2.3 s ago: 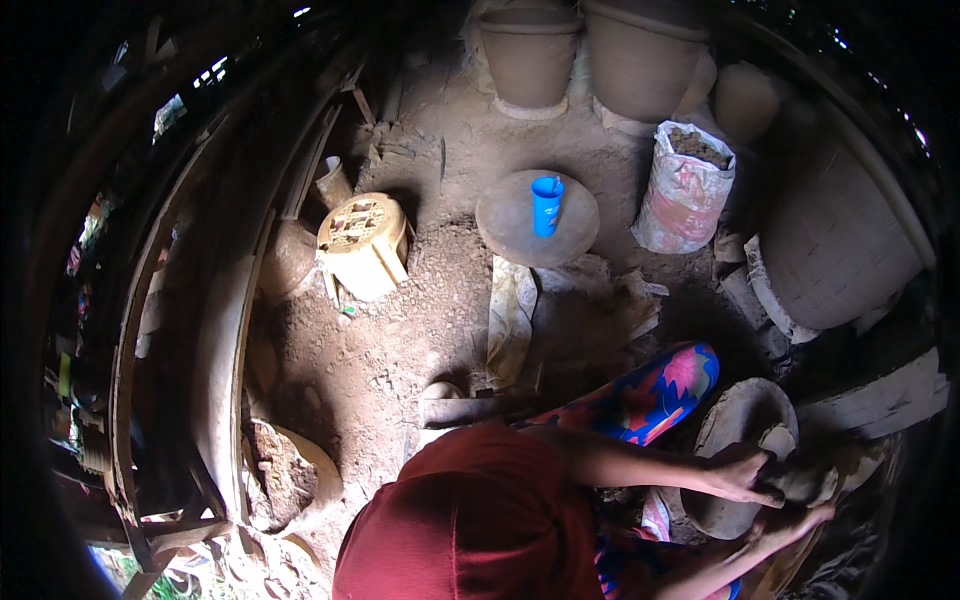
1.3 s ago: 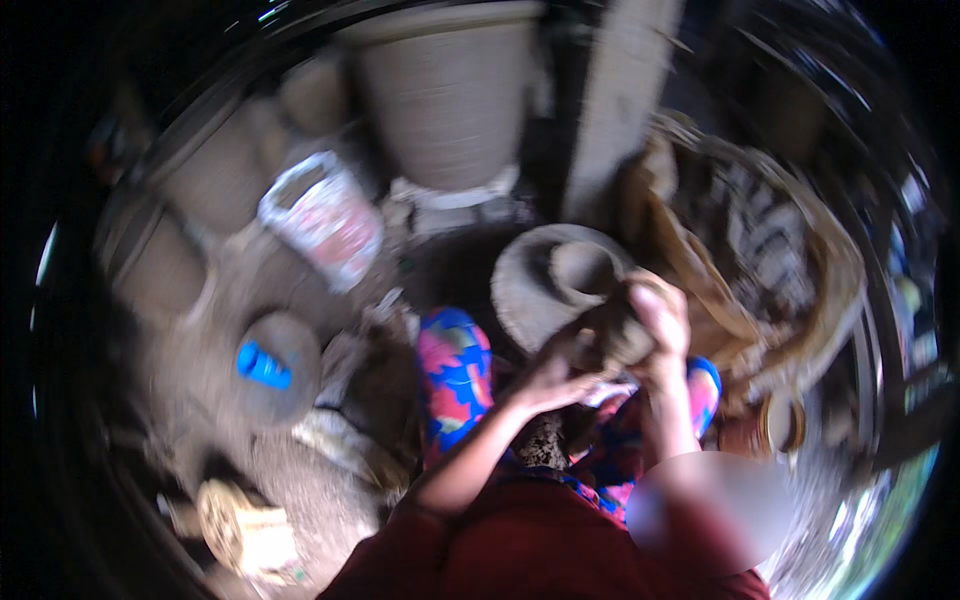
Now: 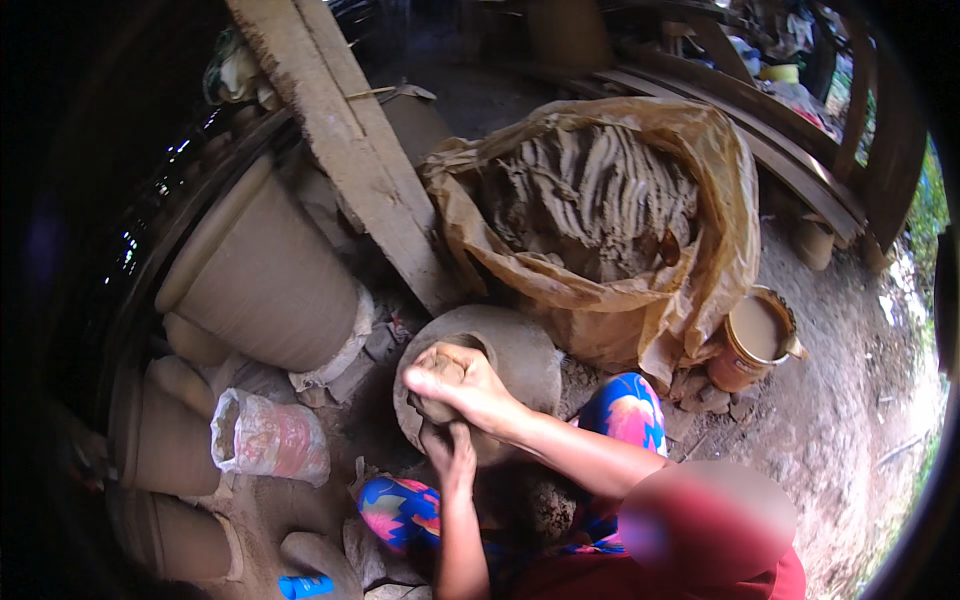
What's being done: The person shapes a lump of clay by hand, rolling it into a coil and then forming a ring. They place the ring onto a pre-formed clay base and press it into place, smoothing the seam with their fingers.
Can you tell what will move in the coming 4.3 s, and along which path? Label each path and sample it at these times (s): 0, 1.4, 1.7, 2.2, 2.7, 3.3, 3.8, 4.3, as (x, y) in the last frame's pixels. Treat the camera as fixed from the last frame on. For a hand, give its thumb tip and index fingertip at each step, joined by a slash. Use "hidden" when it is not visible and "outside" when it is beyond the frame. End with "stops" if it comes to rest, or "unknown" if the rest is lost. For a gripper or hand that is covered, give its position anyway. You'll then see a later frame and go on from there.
lump of brown clay: (438, 385) (456, 429) (460, 423) (467, 427) (458, 436) (454, 433) (469, 438) (505, 440)
left hand: (455, 425)/(436, 392) (478, 461)/(477, 408) (493, 450)/(473, 394) (489, 463)/(471, 402) (481, 478)/(465, 423) (475, 482)/(457, 430) (503, 459)/(487, 422) (542, 477)/(529, 419)
right hand: (412, 380)/(412, 378) (444, 436)/(416, 438) (428, 400)/(427, 393) (439, 413)/(445, 374) (403, 465)/(416, 422) (407, 475)/(407, 422) (418, 458)/(421, 400) (465, 438)/(459, 368)

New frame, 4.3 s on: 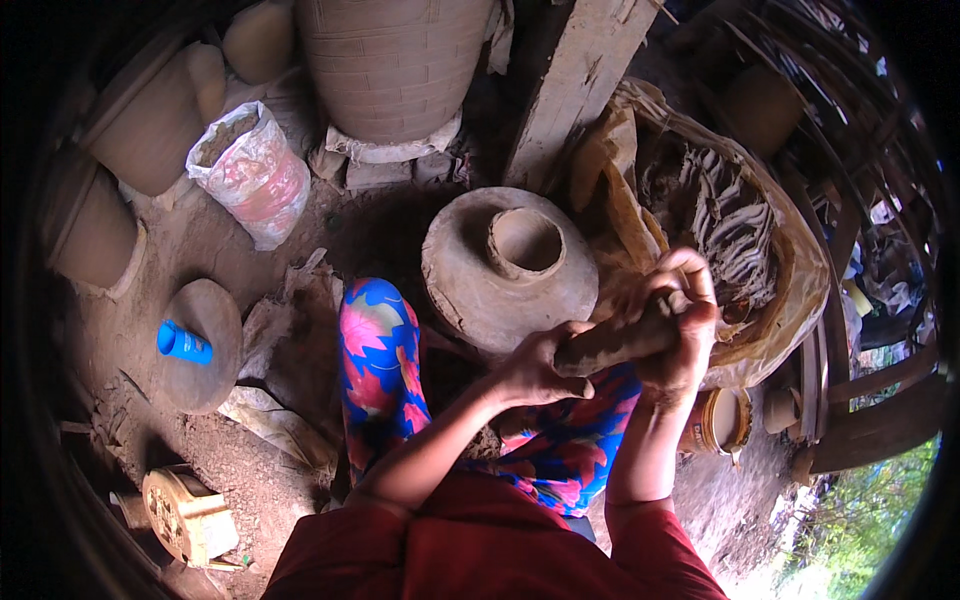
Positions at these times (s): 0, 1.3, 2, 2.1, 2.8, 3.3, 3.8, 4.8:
lump of brown clay: (622, 339) (666, 333) (668, 318) (671, 322) (653, 325) (608, 286) (533, 286) (536, 273)
left hand: (601, 393)/(599, 336) (608, 411)/(601, 379) (618, 397)/(604, 344) (619, 399)/(604, 358) (619, 395)/(609, 343) (546, 332)/(523, 298) (475, 263)/(455, 236) (517, 273)/(505, 229)
right hand: (703, 316)/(664, 255) (749, 339)/(686, 235) (758, 382)/(699, 249) (770, 398)/(702, 240) (699, 337)/(673, 243) (604, 263)/(649, 221) (603, 270)/(613, 269) (549, 271)/(580, 250)

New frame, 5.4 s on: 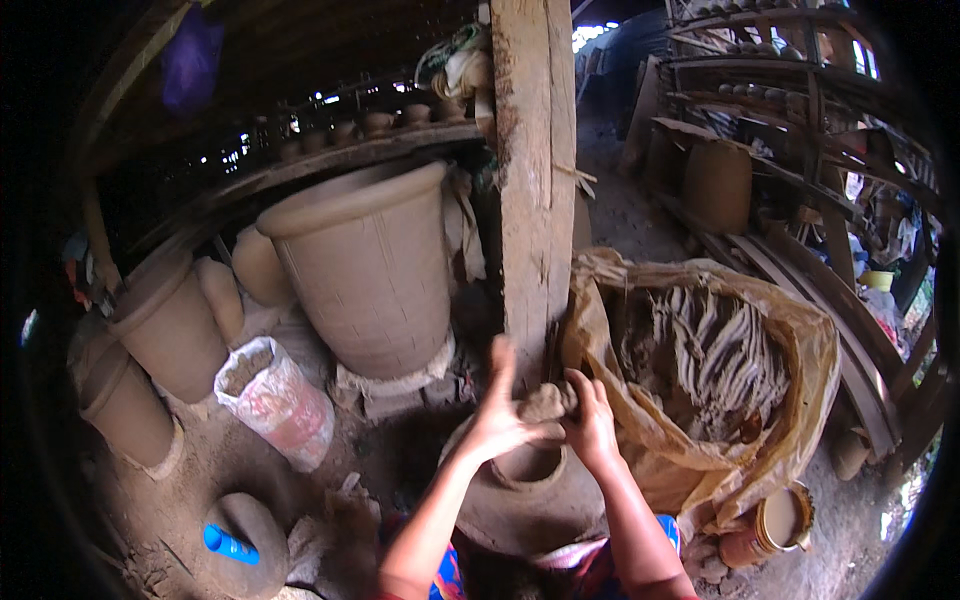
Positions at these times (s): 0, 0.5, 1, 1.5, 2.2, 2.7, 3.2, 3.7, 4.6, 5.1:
lump of brown clay: (546, 403) (529, 411) (529, 415) (534, 416) (629, 369) (638, 368) (637, 368) stops
left hand: (546, 413)/(507, 348) (494, 402)/(523, 398) (498, 396)/(520, 395) (529, 398)/(533, 395) unknown
right hand: (569, 413)/(570, 370) (555, 403)/(548, 384) (528, 427)/(540, 387) (563, 419)/(563, 388) (686, 376)/(646, 351) (697, 373)/(656, 345) unknown

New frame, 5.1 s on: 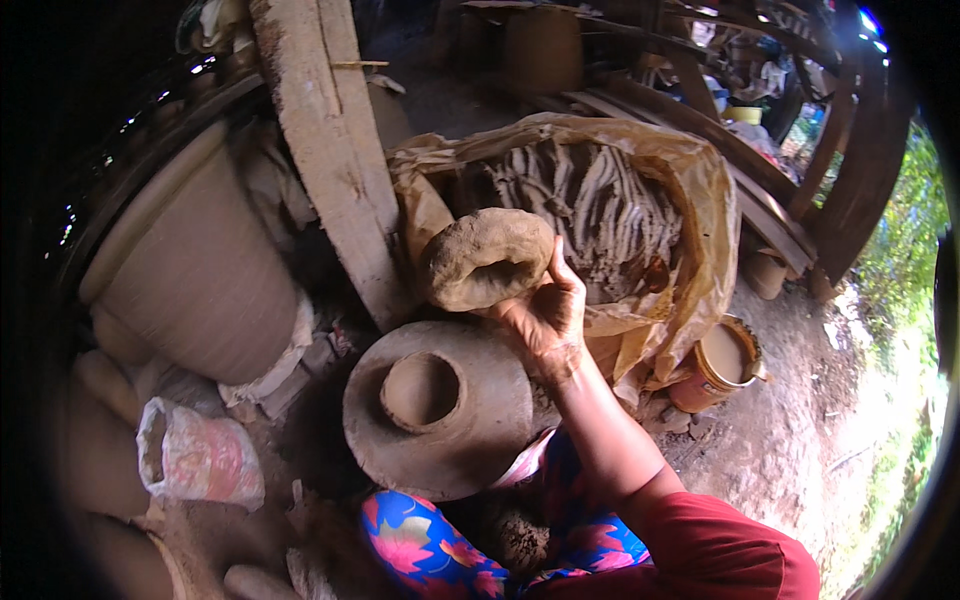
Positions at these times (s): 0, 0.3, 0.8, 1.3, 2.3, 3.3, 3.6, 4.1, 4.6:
lump of brown clay: (487, 259) (448, 282) (396, 373) (378, 379) (349, 389) (381, 388) (389, 379) (399, 370) (403, 373)
right hand: (564, 238)/(510, 224) (514, 259)/(477, 242) (406, 385)/(397, 346) (396, 422)/(374, 334) (373, 399)/(362, 345) (382, 412)/(389, 334) (372, 391)/(393, 336) (379, 377)/(399, 322) (386, 378)/(399, 325)

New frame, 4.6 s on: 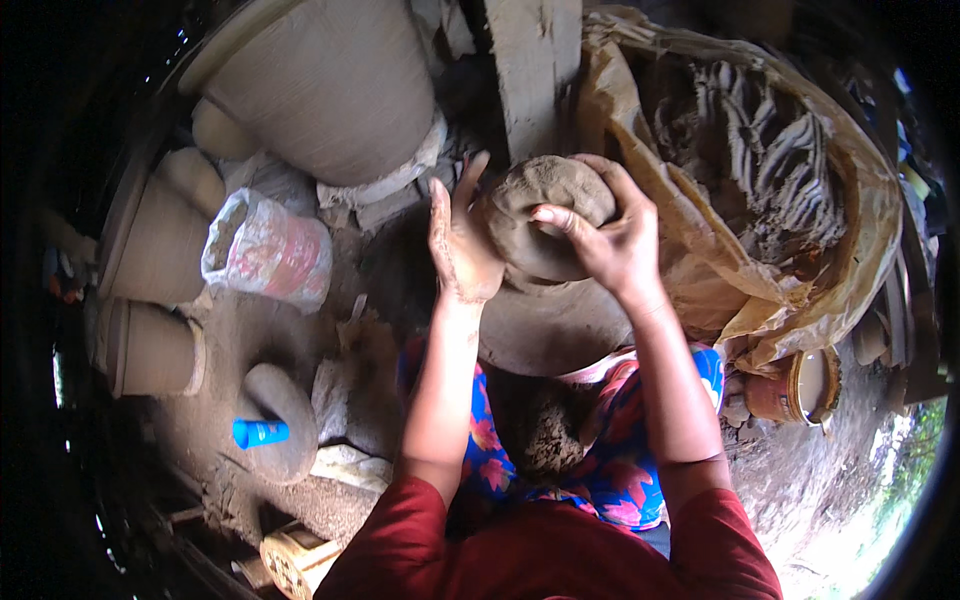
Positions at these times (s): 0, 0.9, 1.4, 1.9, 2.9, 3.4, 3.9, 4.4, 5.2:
lump of brown clay: (549, 219) (503, 232) (498, 224) (511, 224) (540, 213) (547, 219) (544, 227) (538, 234) (543, 219)
left hand: (445, 185)/(511, 166) (429, 200)/(460, 189) (432, 207)/(464, 185) (422, 216)/(459, 186) (425, 208)/(471, 182) (422, 198)/(486, 164) (421, 202)/(480, 167) (433, 200)/(496, 180) (449, 206)/(492, 187)
right hand: (533, 216)/(568, 167) (504, 269)/(544, 173) (500, 260)/(547, 176) (505, 244)/(551, 173) (526, 210)/(571, 167) (538, 208)/(578, 164) (537, 219)/(568, 173) (532, 227)/(564, 177) (535, 212)/(567, 172)

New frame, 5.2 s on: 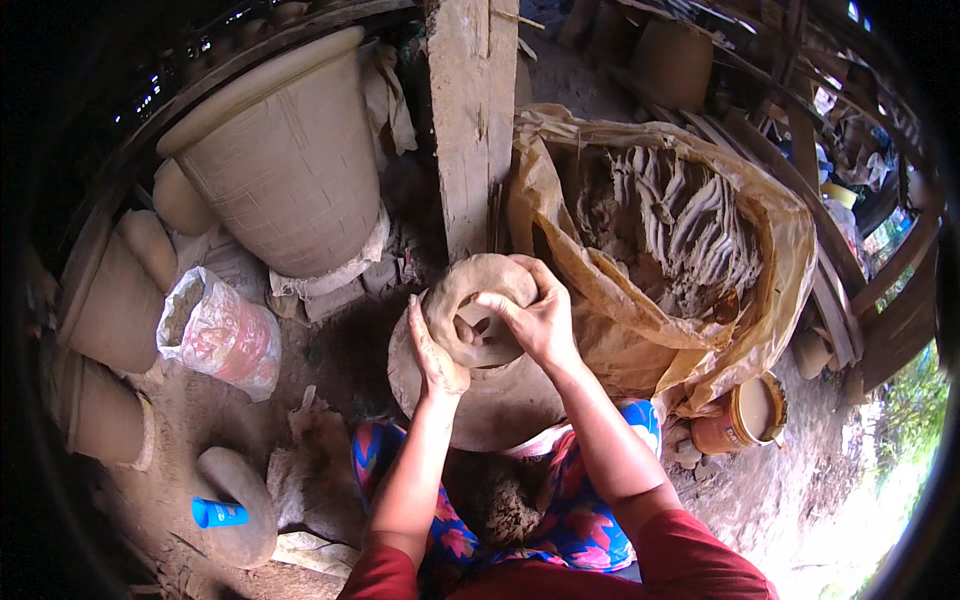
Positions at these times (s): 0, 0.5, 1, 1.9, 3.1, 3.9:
lump of brown clay: (482, 309) (474, 311) (473, 311) (477, 324) (457, 304) (454, 297)
left hand: (400, 300)/(437, 283) (388, 303)/(423, 285) (382, 303)/(421, 276) (382, 298)/(428, 279) (376, 298)/(414, 274) (381, 286)/(402, 269)
right hand: (475, 303)/(500, 267) (473, 299)/(501, 264) (469, 303)/(498, 260) (472, 323)/(496, 274) (462, 304)/(485, 272) (454, 317)/(498, 227)

